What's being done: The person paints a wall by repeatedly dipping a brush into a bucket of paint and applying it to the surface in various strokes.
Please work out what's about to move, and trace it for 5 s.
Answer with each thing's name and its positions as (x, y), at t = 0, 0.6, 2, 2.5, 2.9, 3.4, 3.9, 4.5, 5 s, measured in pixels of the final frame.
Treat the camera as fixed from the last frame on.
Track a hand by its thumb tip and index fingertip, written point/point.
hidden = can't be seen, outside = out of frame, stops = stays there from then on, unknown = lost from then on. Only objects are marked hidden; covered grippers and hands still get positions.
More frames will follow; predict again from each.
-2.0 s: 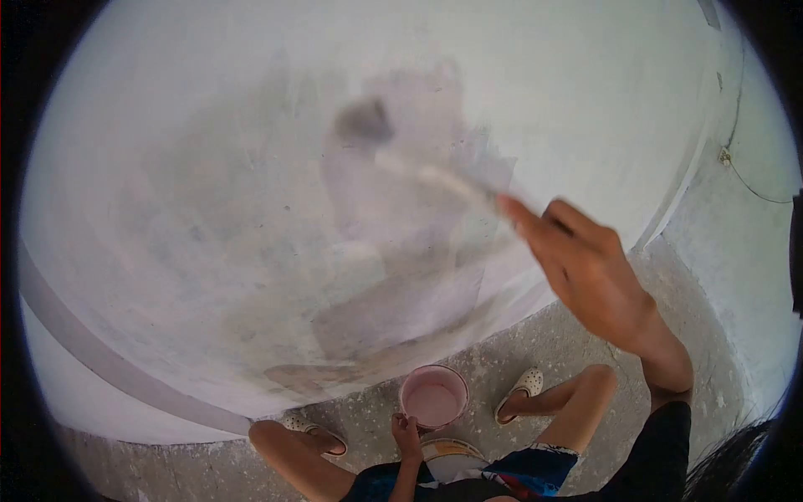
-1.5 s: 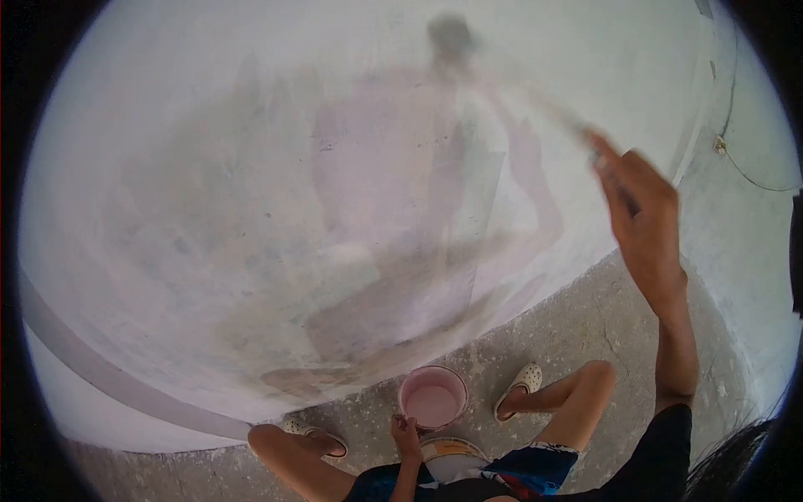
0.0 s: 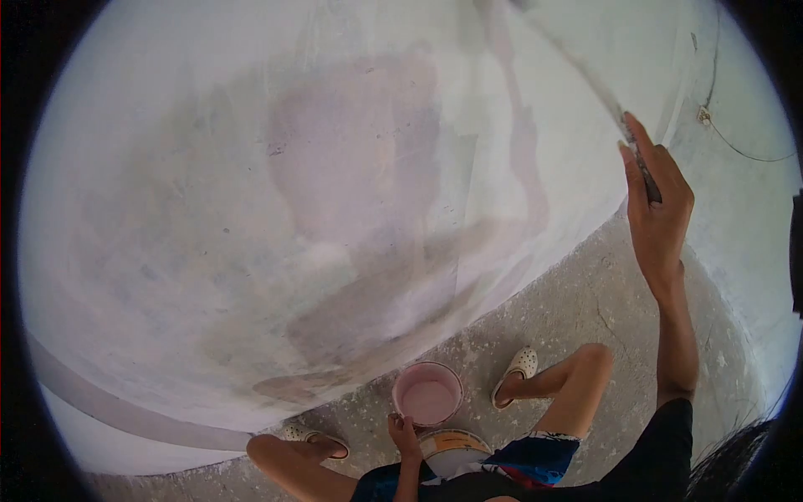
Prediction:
white long-handled paintbrush: (580, 68) (547, 101) (438, 395) (438, 405) (452, 400) (475, 271) (460, 336) (483, 280) (475, 320)
right hand: (625, 160)/(624, 126) (611, 193)/(605, 158) (481, 407)/(459, 395) (469, 414)/(454, 404) (490, 406)/(484, 395) (533, 338)/(528, 316) (495, 363)/(484, 348) (518, 342)/(512, 319) (509, 354)/(499, 337)

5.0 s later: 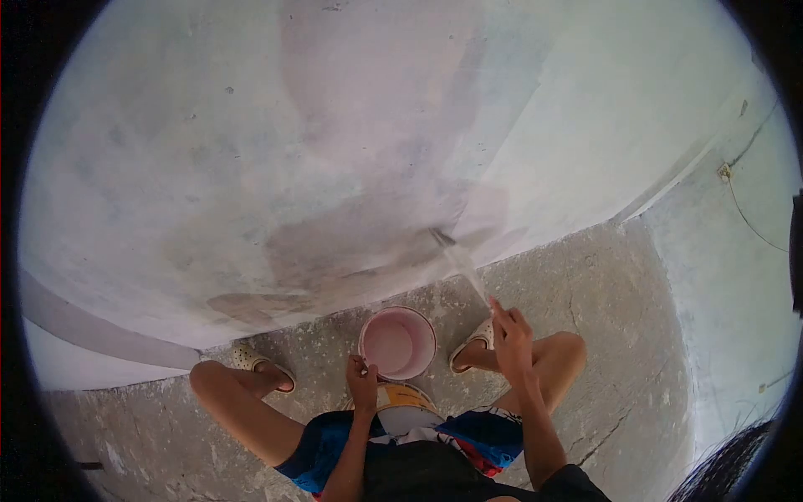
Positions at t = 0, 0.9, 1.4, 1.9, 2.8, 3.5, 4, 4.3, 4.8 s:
white long-handled paintbrush: (470, 274) (412, 316) (399, 319) (382, 348) (373, 362) (376, 347) (387, 320) (396, 320) (402, 301)
small pink paint bucket: (397, 344) (356, 340) (348, 338) (358, 341) (369, 342) (353, 345) (345, 348) stops
left hand: (375, 366)/(366, 364) (342, 365)/(338, 370) (338, 364)/(333, 367) (354, 369)/(348, 370) (364, 367)/(358, 368) (355, 370)/(351, 373) stops
right hand: (497, 319)/(492, 299) (433, 339)/(423, 321) (441, 349)/(434, 332) (404, 367)/(397, 355) (389, 370)/(392, 363) (403, 347)/(404, 360) (414, 335)/(411, 345) (414, 334)/(410, 343) (435, 334)/(427, 341)

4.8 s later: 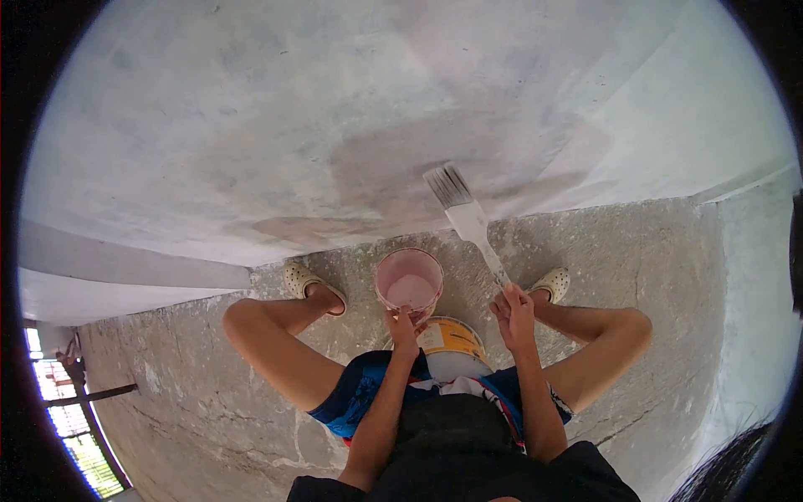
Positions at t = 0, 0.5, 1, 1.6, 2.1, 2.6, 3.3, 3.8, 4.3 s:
white long-handled paintbrush: (479, 240) (459, 267) (445, 238) (444, 252) (422, 240) (432, 287) (442, 281) (447, 284) (452, 280)
small pink paint bucket: (409, 282) (405, 286) (399, 286) (396, 287) (382, 291) (400, 276) (432, 271) (429, 273) (422, 272)
left hand: (408, 305)/(401, 307) (402, 307)/(396, 310) (400, 308)/(394, 310) (395, 309)/(388, 312) (383, 313)/(378, 315) (402, 308)/(394, 308) (423, 304)/(412, 298) stops
right hand: (509, 284)/(499, 289) (471, 283)/(470, 288) (482, 276)/(469, 279) (461, 277)/(463, 282) (461, 279)/(449, 289) (462, 301)/(463, 313) (461, 294)/(456, 306) (464, 296)/(461, 309) (470, 293)/(465, 306)

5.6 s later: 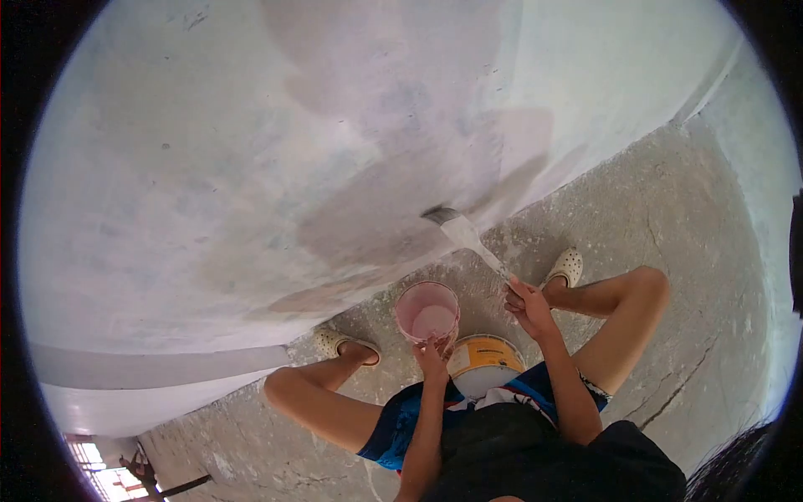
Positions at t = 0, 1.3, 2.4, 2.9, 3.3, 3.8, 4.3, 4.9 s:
white long-handled paintbrush: (474, 245) (503, 229) (519, 215) (490, 251) (522, 218) (499, 240) (479, 257) (511, 243)
right hand: (514, 279)/(505, 292) (529, 270)/(522, 284) (538, 263)/(528, 279) (508, 275)/(506, 291) (531, 268)/(523, 282) (519, 275)/(512, 288) (500, 289)/(496, 303) (515, 275)/(515, 288)

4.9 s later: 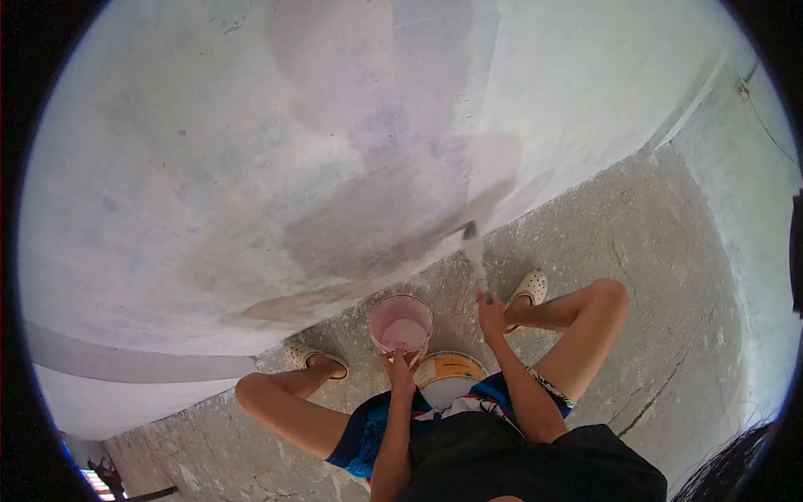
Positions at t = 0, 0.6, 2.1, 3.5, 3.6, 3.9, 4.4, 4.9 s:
white long-handled paintbrush: (477, 261) (519, 254) (415, 328) (413, 339) (412, 335) (422, 309) (429, 319) (424, 328)
small pink paint bucket: (400, 326) (399, 328) (409, 314) (406, 314) (405, 314) (408, 314) stops
right hand: (480, 291)/(480, 303) (507, 282)/(512, 290) (432, 345)/(443, 341) (433, 346)/(441, 341) (434, 344)/(441, 339) (440, 328)/(442, 318) (443, 334)/(441, 323) (439, 330)/(440, 327)

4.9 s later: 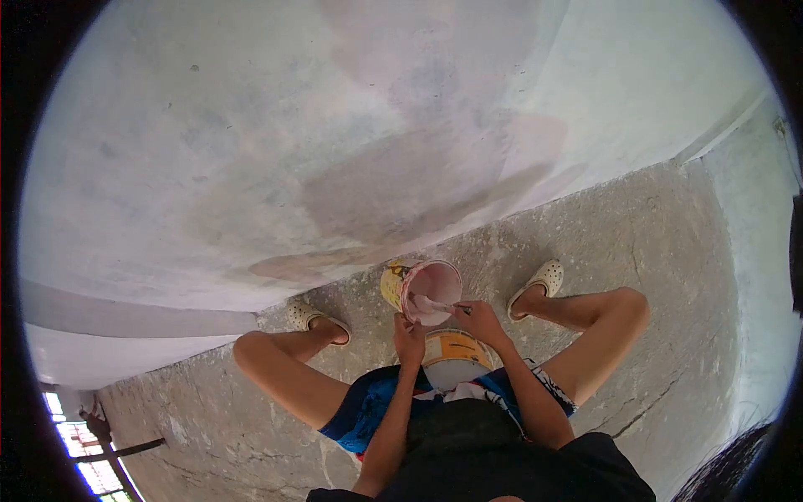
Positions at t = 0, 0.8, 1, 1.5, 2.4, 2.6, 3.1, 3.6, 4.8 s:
white long-handled paintbrush: (438, 306) (435, 287) (434, 287) (438, 290) (434, 295) (434, 297) (443, 294) (447, 285) (452, 277)
left hand: (418, 322)/(409, 317) (412, 315)/(404, 313) (412, 316)/(406, 315) (411, 317)/(403, 315) (421, 320)/(397, 301) (424, 320)/(402, 301) (415, 318)/(398, 298) (399, 311)/(382, 298) (410, 313)/(387, 296)
right hand: (453, 310)/(454, 306) (469, 292)/(475, 303) (469, 292)/(476, 303) (465, 292)/(471, 306) (451, 300)/(447, 305) (455, 303)/(450, 306) (480, 298)/(478, 310) (490, 288)/(475, 293) (476, 294)/(472, 285)

